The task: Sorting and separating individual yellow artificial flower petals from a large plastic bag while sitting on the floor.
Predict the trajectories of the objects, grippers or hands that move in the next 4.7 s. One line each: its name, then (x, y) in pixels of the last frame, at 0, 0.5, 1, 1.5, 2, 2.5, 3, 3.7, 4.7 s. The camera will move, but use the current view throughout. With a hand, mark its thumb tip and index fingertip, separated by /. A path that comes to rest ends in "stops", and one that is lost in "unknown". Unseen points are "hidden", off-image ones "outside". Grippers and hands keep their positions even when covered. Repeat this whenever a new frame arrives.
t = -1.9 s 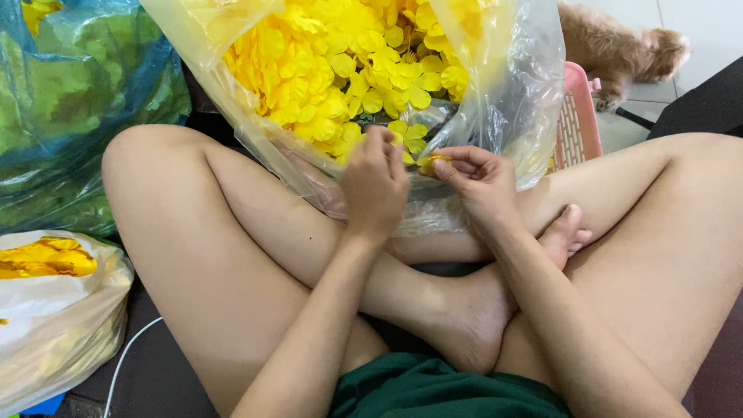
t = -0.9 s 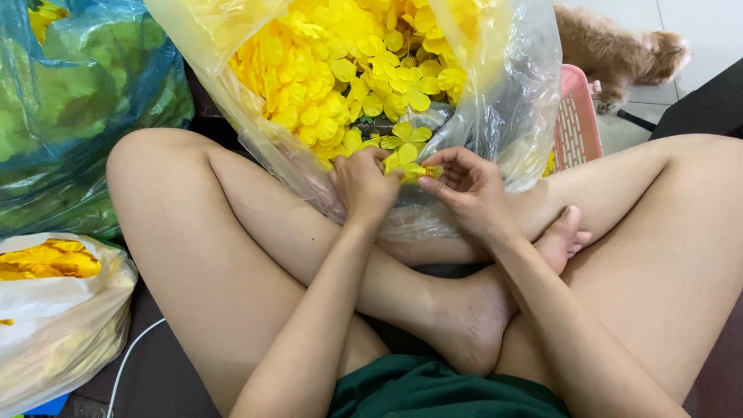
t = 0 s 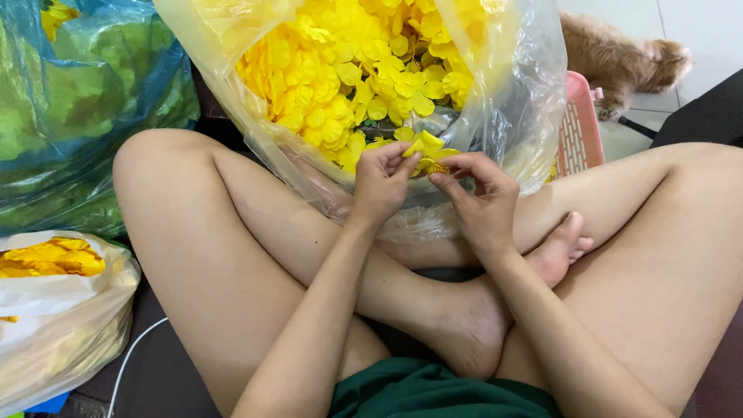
layered yellow artificial flower: (431, 163) (432, 158) (443, 160) (459, 157) (450, 161) (450, 164) (436, 162) (430, 181) (431, 181)
left hand: (423, 152)/(426, 141) (429, 158)/(435, 146) (431, 161)/(442, 142) (406, 145)/(408, 134) (368, 128)/(380, 127) (404, 150)/(400, 157) (405, 165)/(401, 156) (376, 151)/(398, 125) (428, 167)/(433, 157)
right hand: (428, 174)/(440, 161) (429, 174)/(440, 161) (434, 167)/(472, 133) (457, 155)/(466, 142) (448, 158)/(456, 146) (444, 160)/(451, 148) (433, 177)/(445, 157) (429, 187)/(435, 170) (432, 183)/(434, 175)

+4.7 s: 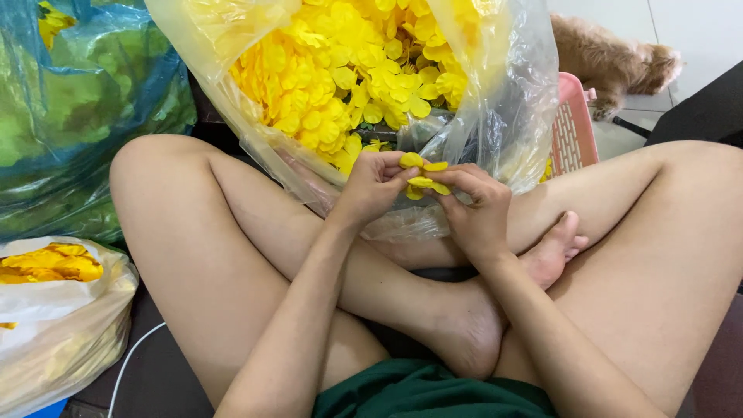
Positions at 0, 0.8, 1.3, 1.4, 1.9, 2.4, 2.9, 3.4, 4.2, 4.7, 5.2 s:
layered yellow artificial flower: (425, 182) (427, 177) (447, 169) (437, 179) (423, 193) (428, 186) (431, 188) (435, 188) (439, 167) (438, 172) (430, 174)
left hand: (422, 168)/(426, 158) (430, 172)/(426, 166) (398, 156)/(386, 153) (385, 157)/(382, 153) (416, 153)/(414, 140) (426, 169)/(423, 160) (426, 174)/(424, 167) (425, 179)/(429, 176) (424, 183)/(421, 146) (427, 172)/(429, 158) (426, 175)/(422, 177)
right hand: (426, 184)/(427, 176) (424, 184)/(431, 177) (439, 178)/(450, 163) (430, 191)/(446, 177) (440, 190)/(429, 194) (437, 182)/(436, 183) (437, 184)/(439, 189) (437, 185)/(445, 193) (427, 175)/(450, 174) (438, 174)/(442, 160) (436, 191)/(434, 162)

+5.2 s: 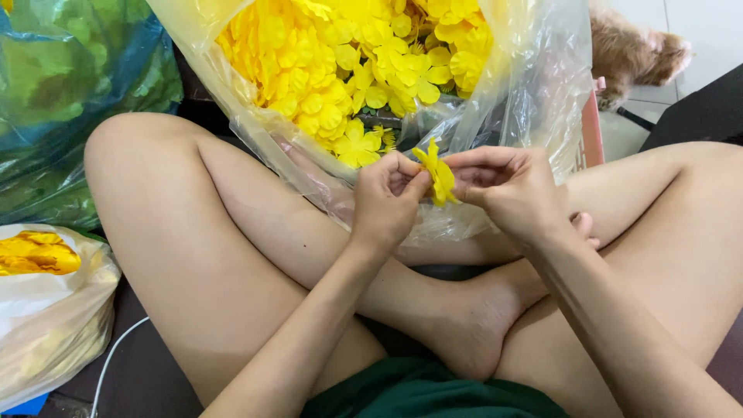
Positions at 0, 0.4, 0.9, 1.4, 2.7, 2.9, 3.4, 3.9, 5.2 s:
layered yellow artificial flower: (435, 173) (422, 176) (423, 180) (459, 183) (443, 191) (449, 186) (452, 188) (444, 137) (544, 105)
left hand: (431, 173)/(426, 175) (416, 176)/(411, 177) (429, 195)/(429, 183) (457, 185)/(442, 193) (438, 193)/(440, 191) (439, 187)/(435, 194) (426, 193)/(441, 199) (433, 134)/(431, 144) (423, 153)/(424, 169)
right hand: (442, 192)/(441, 161) (439, 169)/(437, 175) (435, 183)/(431, 175) (460, 186)/(455, 175) (455, 191)/(452, 180) (466, 176)/(459, 168) (458, 200)/(454, 186) (443, 155)/(450, 131) (524, 109)/(543, 122)

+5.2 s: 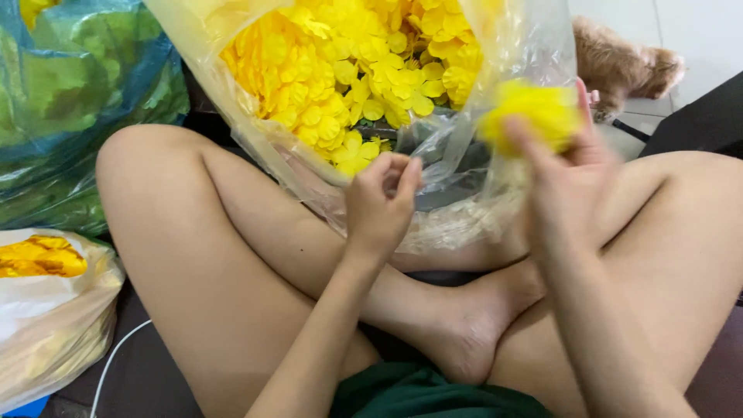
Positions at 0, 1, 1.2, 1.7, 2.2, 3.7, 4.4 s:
yellow artificial flower with stamen: hidden hidden (411, 138) (445, 131) hidden (448, 165) (453, 164)
clear plastic bag of yellow petals: (374, 99) (374, 99) (374, 99) (374, 99) (379, 100) (371, 83) (371, 83)
left hand: (418, 161)/(420, 177) (406, 206)/(400, 210) (417, 201)/(402, 194) (427, 90)/(431, 58) (352, 158)/(341, 125) (349, 104)/(350, 94) (363, 47)/(356, 52)
right hand: (512, 120)/(530, 132) (394, 145)/(395, 146) (409, 147)/(414, 141) (444, 137)/(444, 119) (472, 88)/(480, 53) (442, 169)/(440, 144) (447, 164)/(441, 157)

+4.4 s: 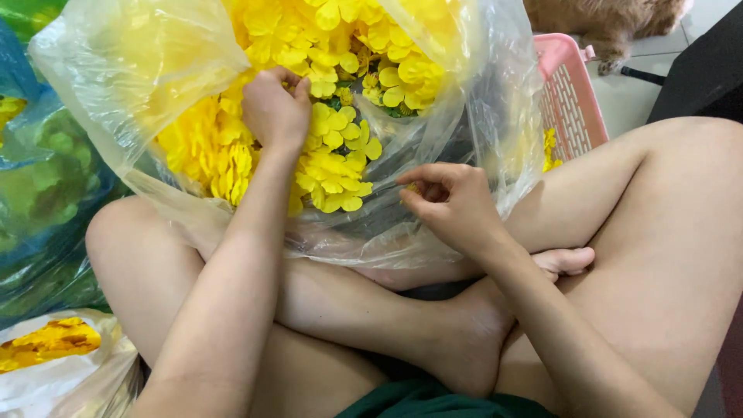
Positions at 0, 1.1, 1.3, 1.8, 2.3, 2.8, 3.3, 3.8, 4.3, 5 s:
yellow artificial flower with stamen: (410, 190) (351, 190) (354, 192) (390, 212) (429, 200) (395, 219) (394, 219) (418, 222) (402, 211) (379, 225)
left hand: (307, 81)/(302, 86) (354, 194)/(357, 179) (348, 195)/(352, 177) (364, 218)/(377, 196) (287, 131)/(291, 121) (315, 128)/(313, 113) (314, 141)/(301, 144) (369, 149)/(361, 140) (347, 108)/(332, 117) (374, 220)/(377, 204)
right hand: (404, 192)/(397, 186) (351, 223)/(358, 199) (350, 221)/(360, 199) (358, 231)/(371, 187) (415, 212)/(427, 183) (385, 231)/(391, 207) (385, 229)/(392, 208) (410, 227)/(411, 212) (400, 217)/(410, 202) (372, 240)/(379, 230)

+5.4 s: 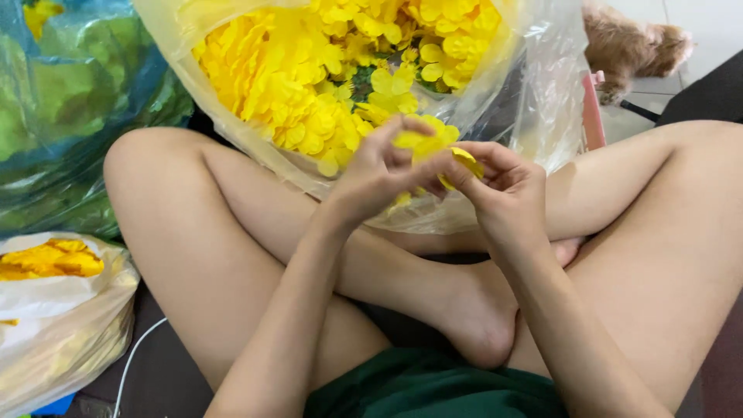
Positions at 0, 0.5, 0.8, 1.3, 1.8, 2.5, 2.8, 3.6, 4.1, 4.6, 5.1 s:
yellow artificial flower with stamen: (462, 165) (480, 158) (459, 159) (427, 187) (462, 168) (453, 163) (454, 161) (472, 173) (504, 155) (479, 159) (460, 164)
large yellow fabric petal: hidden hidden (400, 94) (426, 116) (443, 137) (438, 142) (447, 144) hidden hidden hidden hidden
left hand: (456, 166)/(440, 134) (410, 99)/(394, 96) (414, 106)/(428, 111) (422, 129)/(413, 129) (419, 165)/(430, 153) (416, 162)/(433, 161) (427, 162)/(437, 175) (451, 178)/(451, 178) (362, 85)/(371, 87) (426, 99)/(420, 76) (455, 121)/(460, 118)
right hand: (448, 159)/(456, 142) (459, 164)/(474, 145) (444, 165)/(455, 140) (420, 194)/(423, 176) (448, 170)/(457, 158) (453, 171)/(467, 162) (454, 169)/(471, 161) (462, 174)/(463, 159) (498, 158)/(499, 151) (472, 167)/(479, 156) (468, 165)/(468, 153)

